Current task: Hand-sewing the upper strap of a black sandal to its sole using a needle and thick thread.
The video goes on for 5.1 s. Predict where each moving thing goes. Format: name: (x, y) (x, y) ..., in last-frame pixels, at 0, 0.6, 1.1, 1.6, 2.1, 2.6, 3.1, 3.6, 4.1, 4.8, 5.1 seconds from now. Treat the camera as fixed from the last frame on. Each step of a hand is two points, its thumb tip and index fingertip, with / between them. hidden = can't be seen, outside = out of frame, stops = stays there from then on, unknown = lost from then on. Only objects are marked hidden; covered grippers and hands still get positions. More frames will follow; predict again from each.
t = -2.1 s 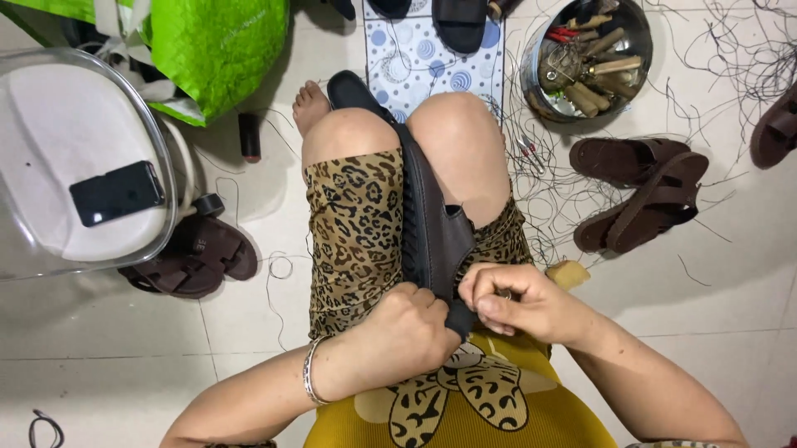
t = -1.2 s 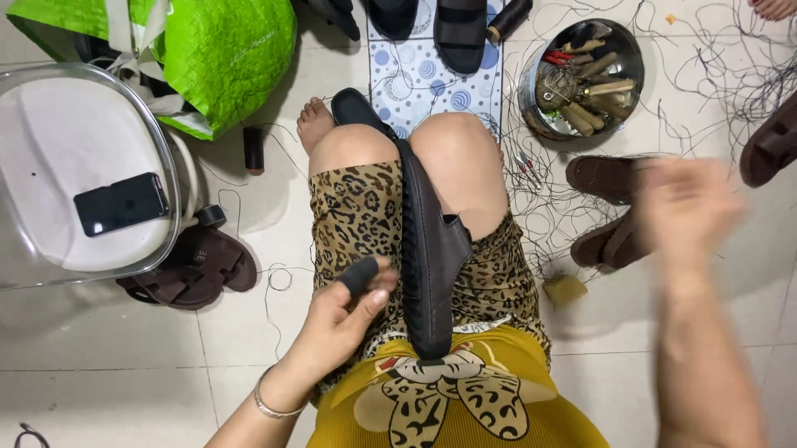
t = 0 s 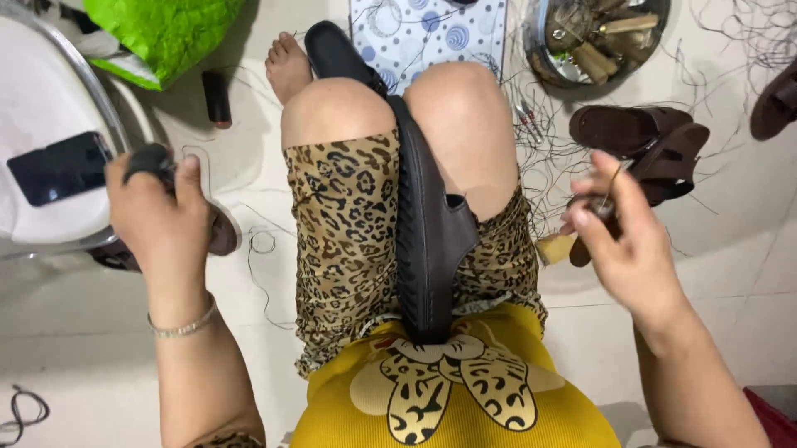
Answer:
wooden-handled stitching awl: (598, 210) (487, 280) (454, 274) (528, 276) (510, 276) (515, 288) (520, 298) (506, 287) (490, 274) (427, 271) (459, 264)
thick black thread: (517, 236) hidden hidden (475, 273) (482, 272) (488, 220) (496, 155) hidden hidden hidden hidden
left hand: (216, 168)/(209, 163) (419, 319)/(413, 214) (407, 303)/(394, 224) (393, 288)/(399, 269) (457, 309)/(447, 318) (375, 285)/(386, 248) (365, 264)/(380, 264) (196, 139)/(233, 164) (418, 315)/(414, 208) (419, 307)/(409, 209) (386, 304)/(392, 280)
right hand: (558, 224)/(562, 182) (498, 300)/(455, 276) (446, 278)/(447, 259) (534, 291)/(505, 254) (485, 277)/(496, 294) (592, 181)/(593, 169) (505, 284)/(498, 255) (507, 245)/(507, 260) (494, 291)/(460, 269) (454, 278)/(452, 266) (457, 268)/(458, 245)

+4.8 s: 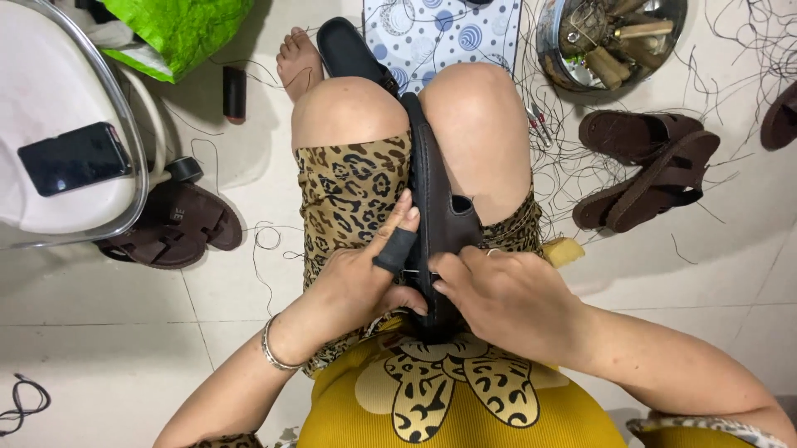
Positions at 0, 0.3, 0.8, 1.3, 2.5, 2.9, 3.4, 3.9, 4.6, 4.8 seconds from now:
wooden-handled stitching awl: (430, 273) (462, 266) (495, 272) (537, 272) (497, 279) (754, 238) (538, 306) (618, 209) (493, 265) (430, 262)
thick black thread: hidden hidden hidden (487, 273) (474, 270) (729, 188) (650, 208) (542, 235) hidden hidden
black thread spool with red core: (234, 95) (234, 95) (234, 95) (234, 95) (234, 95) (234, 95) (247, 119) (264, 178) stops
left hand: (421, 308)/(413, 210) (388, 305)/(395, 281) (413, 284)/(415, 272) (388, 261)/(393, 233) (396, 274)/(384, 260) (368, 285)/(347, 313) (294, 154)/(321, 133) (219, 160)/(212, 161) (427, 304)/(419, 207) (426, 301)/(415, 205)
right hand: (456, 280)/(454, 268) (459, 270)/(461, 247) (516, 277)/(497, 239) (504, 284)/(500, 291) (482, 267)/(473, 258) (780, 170)/(793, 162) (495, 315)/(490, 314) (576, 223)/(581, 184) (505, 287)/(461, 259) (455, 271)/(457, 258)

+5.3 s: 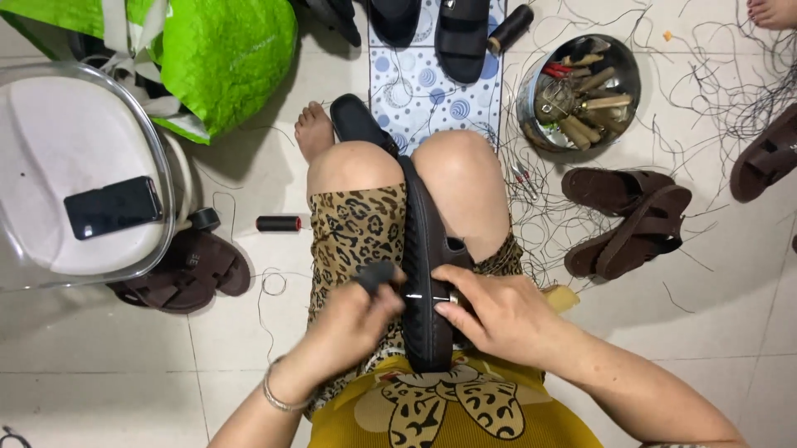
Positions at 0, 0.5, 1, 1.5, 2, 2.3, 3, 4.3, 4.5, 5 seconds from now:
wooden-handled stitching awl: (451, 299) (528, 313) (490, 324) (474, 310) hidden hidden hidden (448, 293) (465, 295) (545, 313)
thick black thread: hidden (488, 341) (473, 328) (462, 302) hidden hidden hidden hidden hidden (487, 305)
black thread spool with red core: (278, 224) (278, 224) (278, 224) (278, 224) (278, 224) (278, 224) (285, 178) (287, 163) stops
left hand: (400, 313)/(408, 296) (389, 301)/(390, 265) (384, 292)/(380, 265) (404, 306)/(403, 285) (385, 324)/(358, 341) (387, 331)/(397, 332) (217, 186)/(245, 204) (406, 324)/(398, 251) (390, 330)/(403, 309) (365, 285)/(352, 266)
right hand: (447, 305)/(448, 272) (505, 325)/(494, 303) (490, 318)/(481, 303) (468, 305)/(469, 292) (714, 214)/(719, 215) (629, 238)/(641, 214) (511, 265)/(509, 283) (450, 300)/(448, 283) (457, 305)/(450, 278) (519, 329)/(498, 290)

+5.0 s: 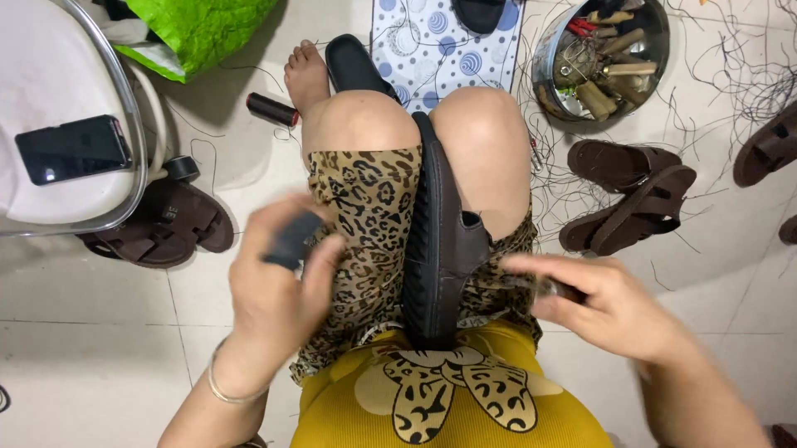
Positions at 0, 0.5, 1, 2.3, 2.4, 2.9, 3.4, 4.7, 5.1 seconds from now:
dark sandal with black ridged sole: (442, 234) (442, 234) (442, 234) (442, 234) (442, 234) (437, 237) (456, 256) (443, 253) (449, 255)
wooden-handled stitching awl: (555, 289) (523, 273) (502, 290) hidden hidden (565, 243) (511, 255) (641, 247) (512, 310)
thick black thread: (498, 279) (497, 250) hidden hidden hidden hidden hidden hidden hidden
left hand: (367, 253)/(353, 232) (441, 303)/(421, 313) (422, 373)/(413, 369) (222, 116)/(269, 144) (225, 133)/(250, 159) (446, 307)/(398, 215) (437, 320)/(414, 213) (365, 278)/(360, 243) (427, 331)/(441, 225)
right hand: (526, 304)/(506, 262) (491, 271)/(487, 261) (463, 301)/(447, 301) (519, 238)/(504, 264) (551, 215)/(544, 215) (540, 232)/(534, 212) (493, 239)/(506, 209) (575, 258)/(603, 208) (505, 321)/(476, 297)

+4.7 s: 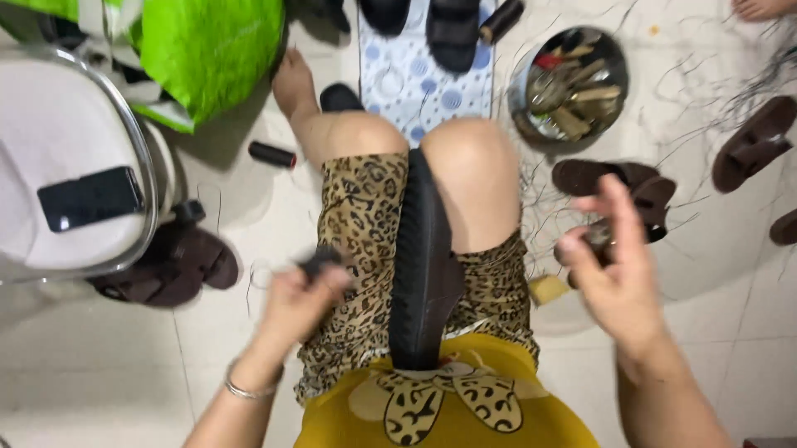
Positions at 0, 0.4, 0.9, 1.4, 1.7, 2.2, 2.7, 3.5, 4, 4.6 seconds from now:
wooden-handled stitching awl: (599, 239) (488, 308) (487, 302) (459, 295) (465, 301) (487, 293) (433, 283) (452, 287) (510, 299) (485, 298)
left hand: (353, 291)/(347, 260) (411, 335)/(413, 231) (418, 335)/(424, 229) (407, 325)/(401, 266) (407, 313)/(419, 295) (394, 279)/(389, 248) (420, 329)/(407, 235) (398, 300)/(410, 273) (407, 301)/(400, 295) (419, 374)/(408, 373)
right hand: (544, 256)/(561, 207) (484, 321)/(453, 297) (486, 319)/(453, 291) (449, 299)/(447, 275) (453, 305)/(457, 269) (499, 298)/(477, 271) (450, 296)/(447, 281) (450, 291)/(453, 251) (490, 308)/(478, 303) (455, 308)/(429, 297)

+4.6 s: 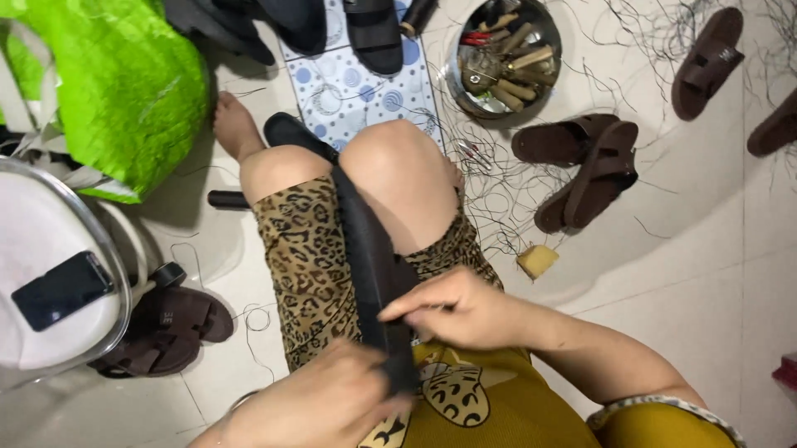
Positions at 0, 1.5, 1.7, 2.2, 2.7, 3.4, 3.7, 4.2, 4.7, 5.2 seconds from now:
wooden-handled stitching awl: (442, 307) (527, 215) (456, 296) (433, 289) (415, 292) (457, 283) hidden hidden hidden hidden
thick black thread: hidden hidden hidden hidden hidden (423, 295) (423, 300) (424, 310) (425, 323) hidden
left hand: (391, 398)/(384, 397) (197, 200)/(191, 204) (321, 284)/(282, 214) (382, 328)/(350, 228) (356, 319)/(369, 310) (401, 344)/(395, 347) (346, 401)/(347, 402) (321, 364)/(319, 377) (234, 175)/(269, 160) (238, 225)/(208, 202)
right hand: (414, 324)/(385, 319) (492, 235)/(487, 196) (450, 293)/(422, 266) (434, 299)/(399, 282) (403, 303)/(399, 270) (429, 299)/(432, 306) (378, 335)/(364, 333) (617, 162)/(622, 137) (431, 335)/(428, 338) (467, 252)/(450, 214)

